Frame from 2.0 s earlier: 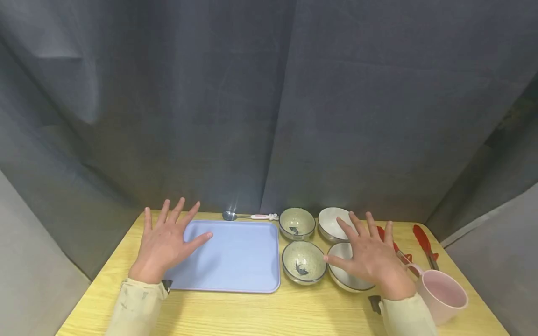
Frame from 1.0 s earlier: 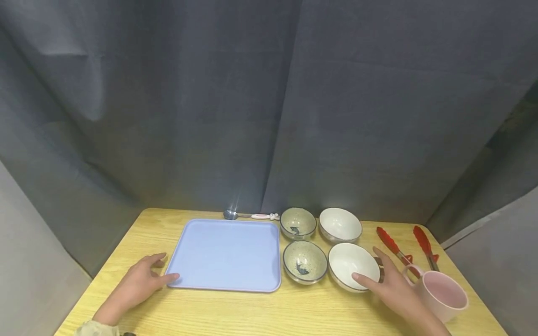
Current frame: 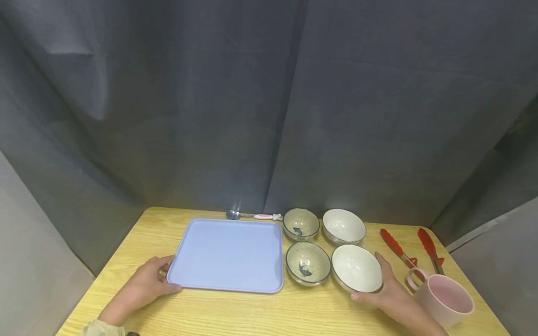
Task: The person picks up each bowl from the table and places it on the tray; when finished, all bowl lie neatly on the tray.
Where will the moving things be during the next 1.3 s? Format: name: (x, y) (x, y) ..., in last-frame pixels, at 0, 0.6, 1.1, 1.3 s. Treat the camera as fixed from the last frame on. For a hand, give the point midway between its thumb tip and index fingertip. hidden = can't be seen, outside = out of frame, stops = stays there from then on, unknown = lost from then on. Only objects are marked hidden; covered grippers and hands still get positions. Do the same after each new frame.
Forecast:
white bowl with dark rim: (357, 270) (358, 271) (363, 266) (359, 256)
right hand: (371, 269) (369, 269) (373, 265) (370, 255)

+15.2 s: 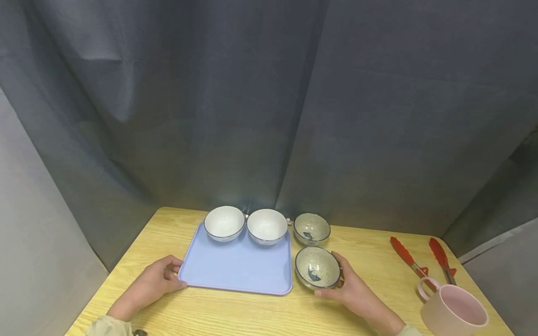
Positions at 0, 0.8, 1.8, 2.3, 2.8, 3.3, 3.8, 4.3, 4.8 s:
gray-green bowl with blue fish: (318, 269) (318, 268) (263, 262) (226, 259) (217, 260) stops
right hand: (330, 268) (327, 267) (274, 259) (239, 256) (228, 256) (229, 255) (255, 254) (298, 248) (325, 232)

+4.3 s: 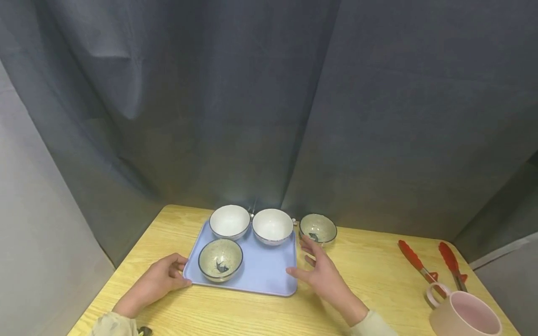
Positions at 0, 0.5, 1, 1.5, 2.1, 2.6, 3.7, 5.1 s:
gray-green bowl with blue fish: (318, 231) (318, 231) (318, 231) (318, 230) (318, 230) (317, 235) (278, 261) (266, 267)
right hand: (303, 249) (331, 234) (332, 230) (329, 229) (328, 229) (327, 234) (289, 259) (278, 263)

